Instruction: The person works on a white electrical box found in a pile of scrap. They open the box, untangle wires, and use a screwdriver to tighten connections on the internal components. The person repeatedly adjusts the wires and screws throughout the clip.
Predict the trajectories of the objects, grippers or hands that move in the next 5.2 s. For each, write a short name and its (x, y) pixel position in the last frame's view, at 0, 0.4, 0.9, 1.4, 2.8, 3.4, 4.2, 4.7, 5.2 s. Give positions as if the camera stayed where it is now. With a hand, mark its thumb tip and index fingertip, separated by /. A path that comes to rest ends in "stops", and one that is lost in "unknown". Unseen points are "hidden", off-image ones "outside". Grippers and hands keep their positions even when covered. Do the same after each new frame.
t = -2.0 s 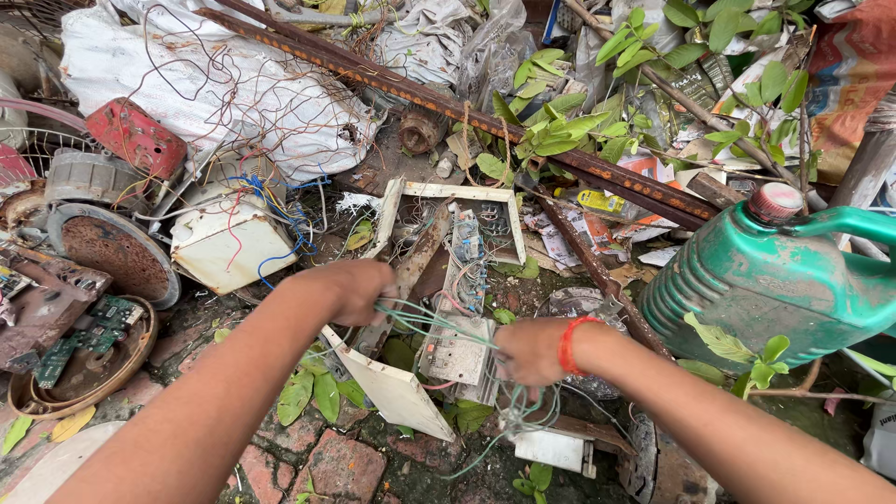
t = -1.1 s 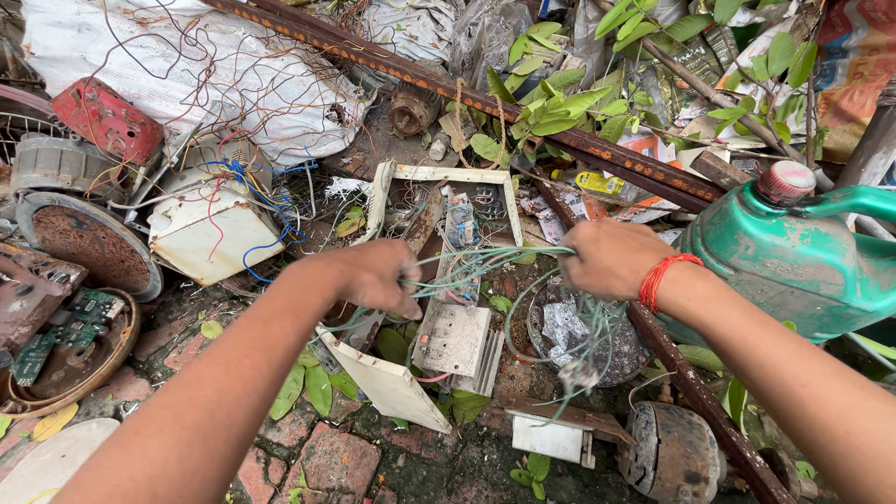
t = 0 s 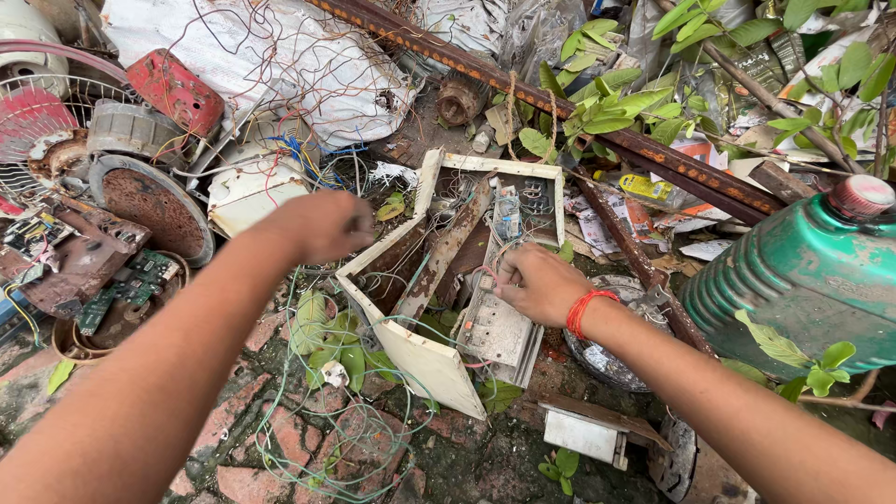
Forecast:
tangled green wire: (336, 399) (350, 432) (340, 399) (308, 405) (297, 390) stops
left hand: (361, 241)/(361, 236) (429, 344)/(428, 333) (407, 331)/(417, 334) (289, 293)/(291, 287) (475, 346)/(451, 338) (497, 325)/(461, 325) (473, 357)/(437, 375) (436, 276)/(418, 251) (431, 303)/(393, 245)
right hand: (500, 294)/(513, 292) (518, 301)/(527, 300) (531, 295)/(534, 293) (507, 332)/(521, 284) (573, 351)/(551, 267) (610, 338)/(573, 261) (543, 374)/(535, 285) (504, 322)/(528, 255) (457, 341)/(504, 241)

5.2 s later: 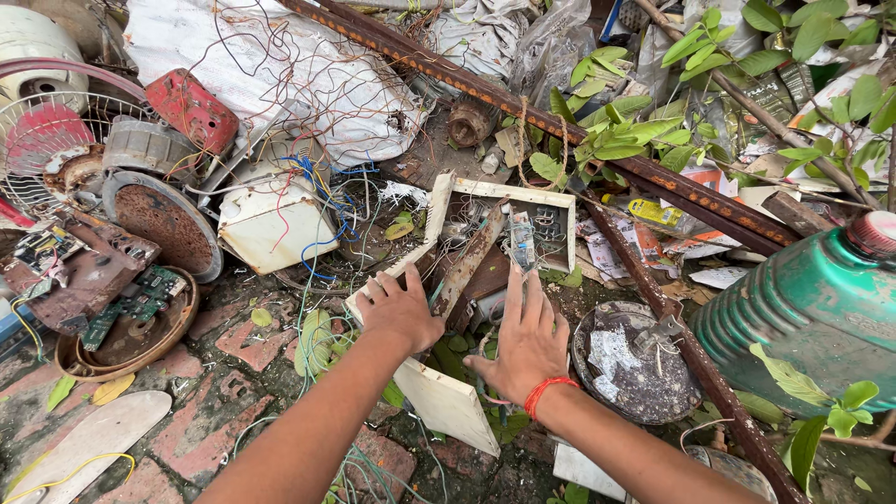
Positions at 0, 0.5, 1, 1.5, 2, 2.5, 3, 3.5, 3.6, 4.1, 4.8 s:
left hand: (442, 322)/(405, 262) (458, 331)/(409, 264) (446, 332)/(420, 293) (450, 329)/(422, 299) (452, 326)/(413, 300) (426, 283)/(414, 286) (414, 302)/(402, 288) (409, 308)/(400, 292) stops
right hand: (469, 363)/(519, 263) (515, 362)/(598, 281) (542, 367)/(590, 304) (555, 366)/(596, 304) (507, 363)/(578, 297) (505, 358)/(583, 299) (459, 351)/(475, 298) (445, 338)/(453, 345) (430, 340)/(445, 351) (427, 349)/(436, 357) (427, 353)/(433, 355)

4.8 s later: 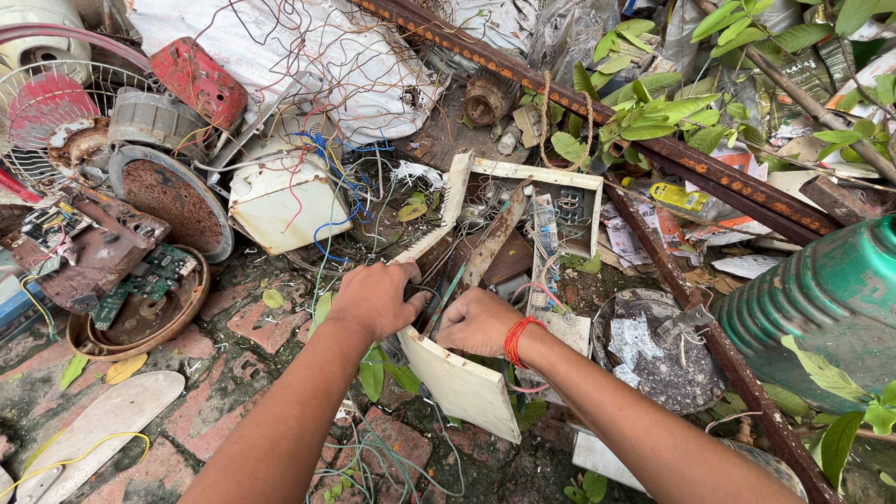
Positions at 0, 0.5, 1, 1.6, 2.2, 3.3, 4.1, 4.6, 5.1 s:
left hand: (423, 301)/(414, 281) (425, 303)/(415, 282) (421, 300)/(416, 281) (421, 297)/(415, 284) (421, 301)/(414, 287) (498, 332)/(482, 261) (491, 342)/(484, 278) (558, 356)/(505, 356) (528, 312)/(491, 336)
right hand: (441, 343)/(447, 345) (441, 343)/(444, 349) (440, 342)/(443, 348) (441, 340)/(443, 348) (449, 335)/(455, 342) (518, 411)/(563, 301) (616, 385)/(587, 285) (599, 374)/(582, 280) (591, 339)/(569, 244)

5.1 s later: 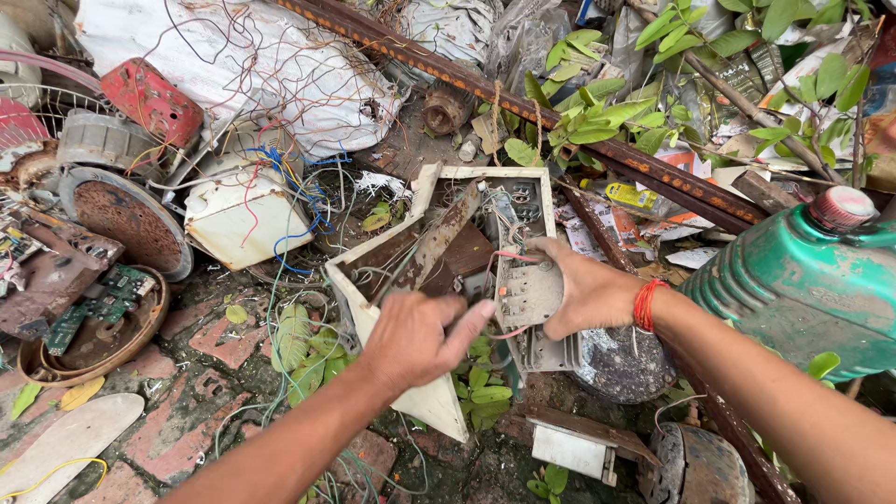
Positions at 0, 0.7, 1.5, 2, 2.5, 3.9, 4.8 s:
white electrical box: (448, 287) (454, 264) (483, 194) (486, 177) (532, 162) (540, 258) (538, 253)
left hand: (485, 309)/(454, 335) (542, 192)/(497, 225) (579, 72)/(544, 105) (584, 58)/(551, 79) (634, 71)/(610, 38) (617, 258)/(551, 243) (632, 248)/(574, 235)
right hand: (550, 332)/(526, 243) (544, 270)/(542, 215) (593, 155)/(592, 161) (556, 197)/(569, 138) (583, 232)/(601, 147) (604, 280)/(636, 225) (596, 282)/(624, 212)

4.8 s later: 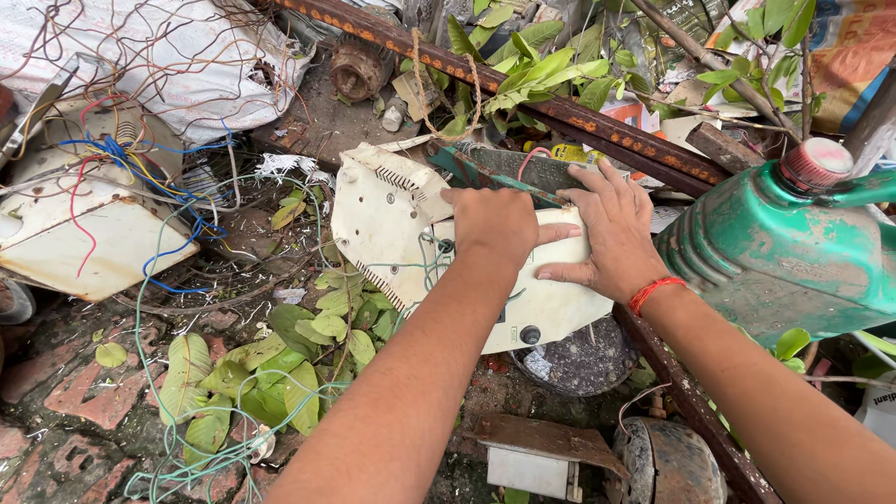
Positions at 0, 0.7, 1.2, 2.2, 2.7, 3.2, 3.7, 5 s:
white electrical box: (469, 249) (492, 246) (473, 244) (439, 245) (454, 245) (461, 247) stops
tangled green wire: (210, 441) (210, 441) (210, 441) (210, 441) (212, 393) (343, 363) (311, 366) (329, 414)
left hand: (575, 236)/(510, 223) (581, 239)/(510, 234) (575, 242)/(502, 233) (474, 225)/(450, 190) (470, 286)/(431, 262) (402, 298)/(405, 297) (346, 298)/(330, 294) (405, 386)/(394, 379)
right hand: (538, 279)/(564, 194) (546, 279)/(579, 202) (542, 283)/(575, 208) (516, 246)/(532, 188) (477, 234)/(484, 209) stops

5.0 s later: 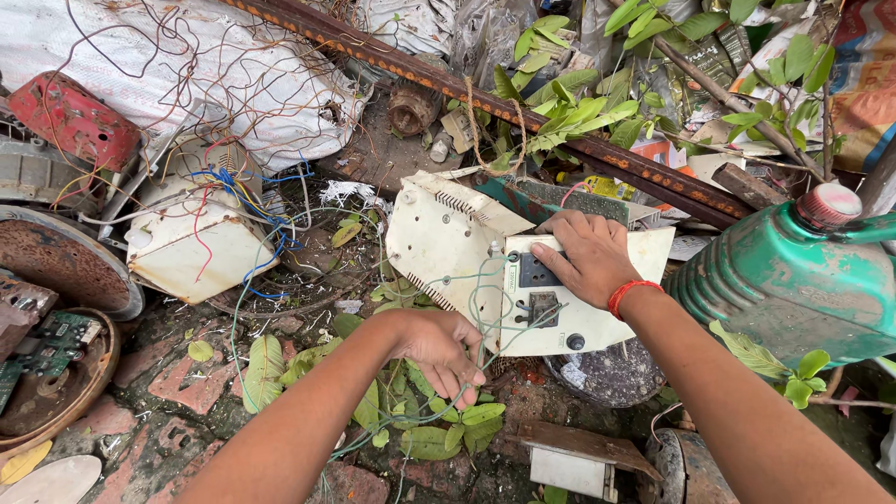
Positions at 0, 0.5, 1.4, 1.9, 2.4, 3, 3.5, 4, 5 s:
tangled green wire: (413, 399) (442, 428) (295, 450) (295, 450) (295, 450) (534, 376) (548, 369) (551, 370) (542, 366)
left hand: (477, 378)/(466, 373) (504, 434)/(496, 434) (527, 250)/(508, 226) (553, 304)/(554, 229) (540, 352)/(563, 227) (535, 359)/(562, 228) stops
right hand: (539, 252)/(542, 234) (539, 252)/(542, 235) (533, 255)/(537, 238) (570, 253)/(572, 232) (562, 297)/(569, 326) (572, 353)/(578, 326) (592, 315)/(591, 297) (584, 317)/(582, 304) (567, 311)/(568, 327)

